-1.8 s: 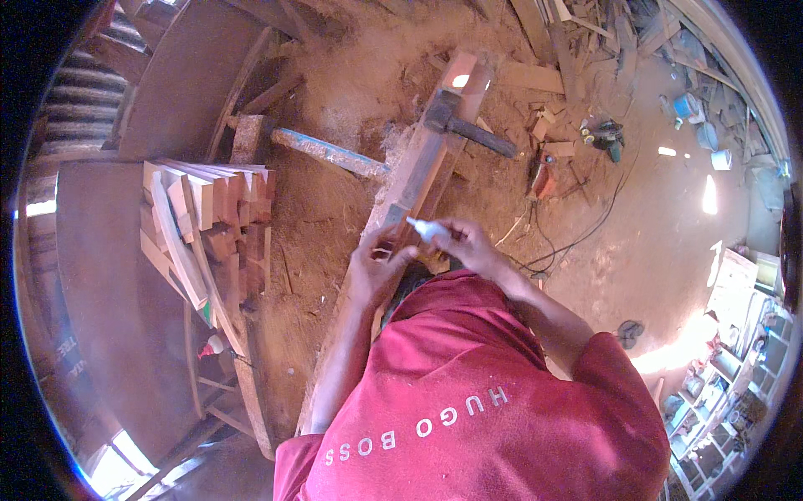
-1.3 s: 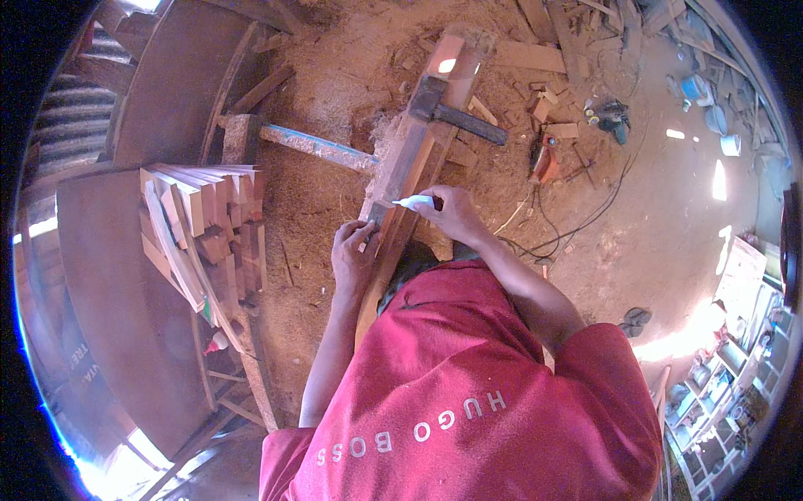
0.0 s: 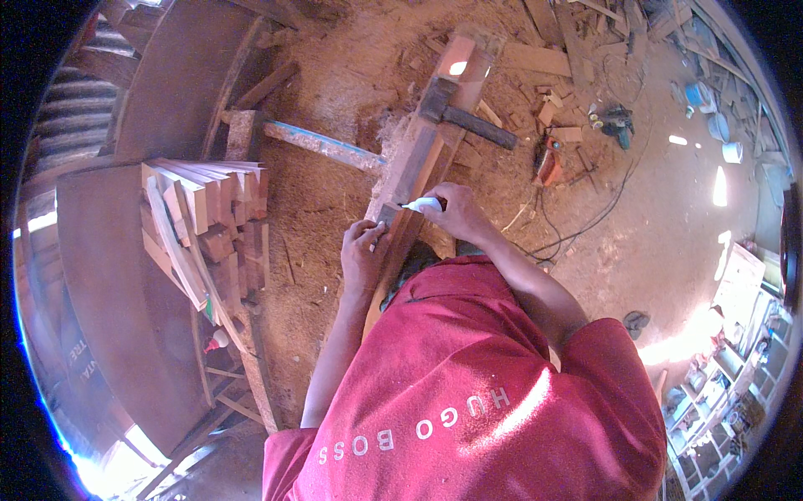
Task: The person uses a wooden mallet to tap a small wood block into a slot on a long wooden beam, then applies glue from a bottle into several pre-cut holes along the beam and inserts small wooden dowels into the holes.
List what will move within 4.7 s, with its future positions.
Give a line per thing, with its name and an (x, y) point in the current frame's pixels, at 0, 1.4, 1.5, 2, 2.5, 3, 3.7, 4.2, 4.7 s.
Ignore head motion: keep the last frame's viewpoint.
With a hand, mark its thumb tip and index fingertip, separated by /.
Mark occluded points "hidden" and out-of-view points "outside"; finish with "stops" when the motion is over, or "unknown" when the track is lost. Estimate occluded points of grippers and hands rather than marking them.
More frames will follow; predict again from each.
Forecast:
small white glue bottle: (423, 205) (420, 205) (422, 206) (426, 207) (415, 267) (403, 256) (409, 256) (397, 256) (398, 254)
left hand: (387, 238)/(381, 226) (387, 238)/(382, 226) (387, 239)/(382, 226) (385, 235)/(380, 223) (387, 224)/(378, 200) stops
right hand: (424, 211)/(426, 202) (418, 209)/(424, 200) (422, 211)/(426, 204) (424, 215)/(428, 207) (417, 271)/(423, 267) (403, 256)/(411, 259) (408, 255)/(416, 257) (397, 255)/(409, 263) (399, 254)/(412, 261)

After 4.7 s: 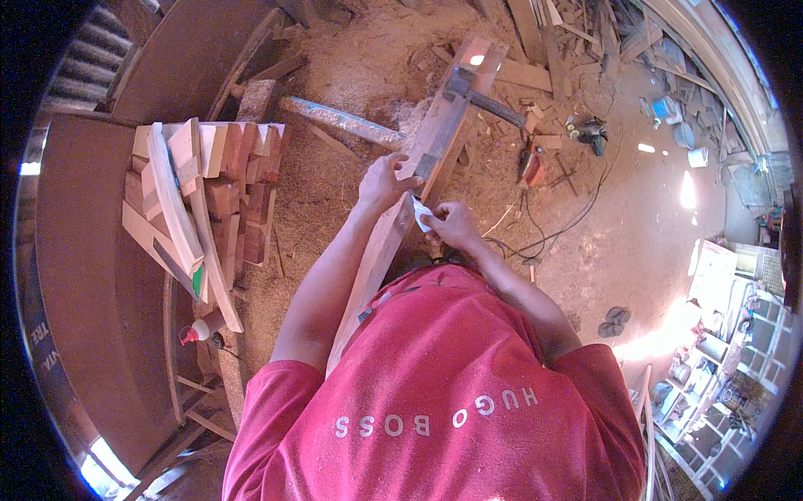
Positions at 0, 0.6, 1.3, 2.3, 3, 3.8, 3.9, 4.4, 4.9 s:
small white glue bottle: (423, 215) (430, 219) (490, 200) (198, 136) (192, 142) stops
long wooden beam: (380, 250) (379, 253) (383, 238) (369, 299) (381, 288) (372, 298) (373, 301) (372, 308) (383, 308)
left hand: (420, 183)/(404, 159) (419, 183)/(403, 159) (373, 219)/(370, 214) (363, 299)/(362, 306) (367, 345)/(352, 330) (373, 345)/(357, 321) (370, 357)/(353, 329) (354, 386)/(335, 354) (366, 391)/(344, 356)
right hand: (423, 217)/(434, 226) (428, 218)/(435, 226) (486, 209)/(488, 203) (208, 141)/(207, 129) (455, 82)/(457, 74) (379, 288)/(368, 287) (386, 286)/(379, 286) (386, 277)/(374, 277) (404, 279)/(382, 271)

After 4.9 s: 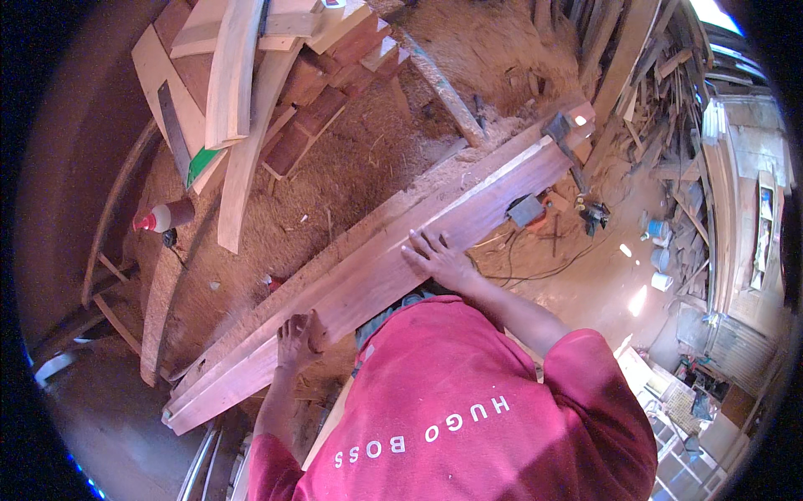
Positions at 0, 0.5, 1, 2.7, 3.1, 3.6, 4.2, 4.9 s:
squeeze bottle with red cap: (166, 217) (166, 217) (166, 217) (355, 257) (388, 246) (450, 230) (533, 180) (524, 175)
long wooden beam: (370, 278) (360, 282) (354, 293) (448, 224) (448, 224) (448, 224) (418, 238) (407, 242)
left hand: (319, 357)/(313, 312) (325, 342)/(314, 307) (335, 339)/(322, 300) (358, 297)/(341, 275) (432, 262)/(419, 262) (502, 224)/(497, 218) (420, 265)/(399, 251) (422, 276)/(396, 259)
right hand: (423, 265)/(407, 248) (429, 260)/(405, 235) (443, 246)/(412, 221) (407, 294)/(404, 250) (464, 277)/(466, 237) (514, 245)/(514, 209) (562, 186)/(547, 162) (551, 165)/(534, 158)

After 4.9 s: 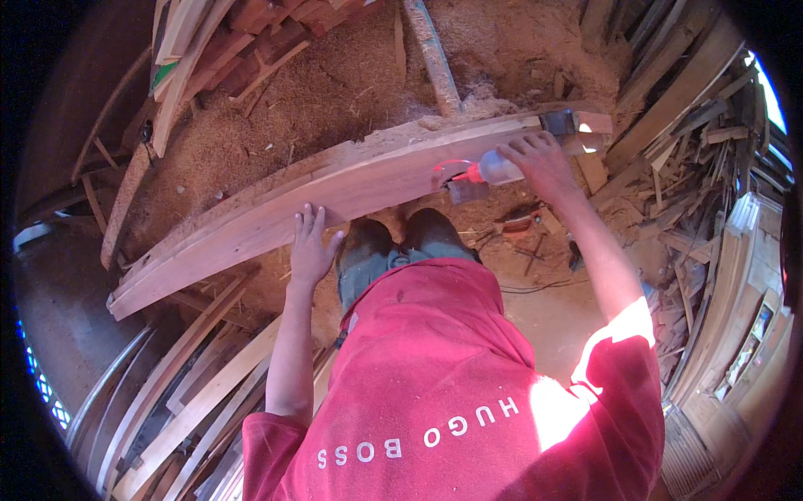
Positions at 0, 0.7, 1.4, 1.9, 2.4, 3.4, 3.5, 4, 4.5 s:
squeeze bottle with red cap: (497, 168) (496, 167) (513, 166) (520, 168) (525, 172) (510, 172) (507, 171) (503, 174) (514, 177)
right hand: (523, 163)/(503, 147) (523, 163)/(500, 145) (537, 166)/(516, 146) (548, 175)/(526, 147) (551, 184)/(532, 150) (536, 174)/(518, 151) (532, 170)/(514, 152) (526, 176)/(510, 154) (535, 192)/(524, 159)

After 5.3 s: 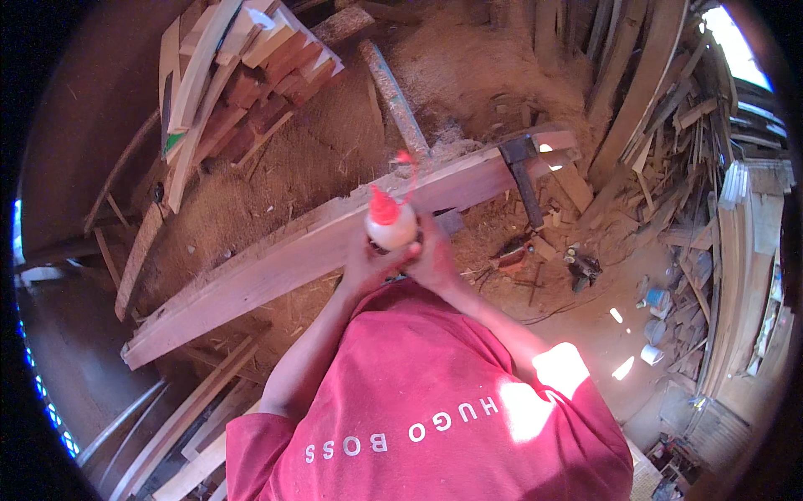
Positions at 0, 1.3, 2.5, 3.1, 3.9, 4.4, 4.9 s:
squeeze bottle with red cap: (391, 223) (355, 258) (150, 192) stops
long wooden beam: (333, 244) (333, 244) (333, 244) (333, 244) (324, 151) (311, 161) (297, 162)
left hand: (414, 252)/(396, 222) (362, 273)/(347, 241) (170, 186)/(158, 189) (183, 216)/(174, 220) (296, 252)/(285, 248) stops
right hand: (391, 249)/(410, 205) (361, 222)/(345, 209) (327, 284)/(325, 265) (420, 199)/(424, 193) (476, 157)/(477, 158) (454, 138)/(454, 139) (363, 199)/(364, 199)

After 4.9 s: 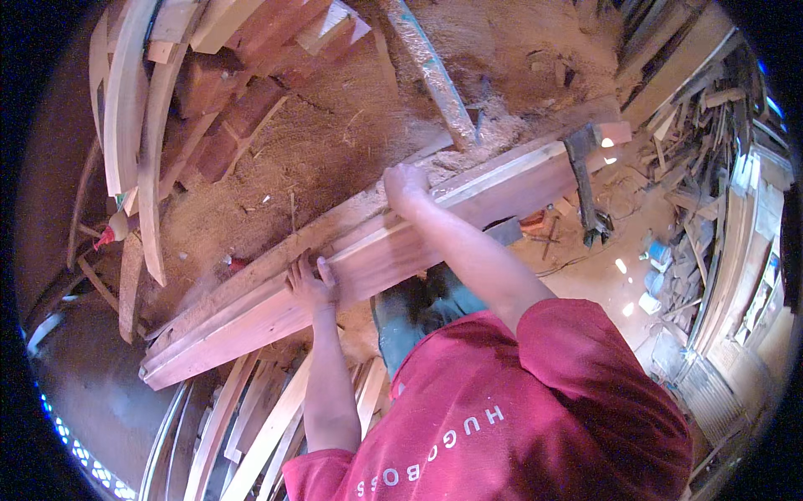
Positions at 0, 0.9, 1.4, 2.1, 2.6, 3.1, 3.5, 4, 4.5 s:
long wooden beam: (370, 261) (377, 237) (380, 229) (379, 219) (372, 219) (378, 214) (378, 218) (380, 221) (359, 243)
left hand: (321, 258)/(306, 250) (317, 254)/(303, 245) (316, 248)/(300, 239) (312, 245)/(298, 238) (309, 244)/(296, 238) (311, 244)/(298, 236) (312, 245)/(300, 238) stops
right hand: (393, 188)/(393, 185) (460, 180)/(457, 176) (480, 236)/(477, 220) (447, 266)/(463, 228) (432, 273)/(440, 233) (474, 236)/(504, 208) (470, 268)/(478, 232) (496, 228)/(519, 194) (477, 239)/(490, 206)

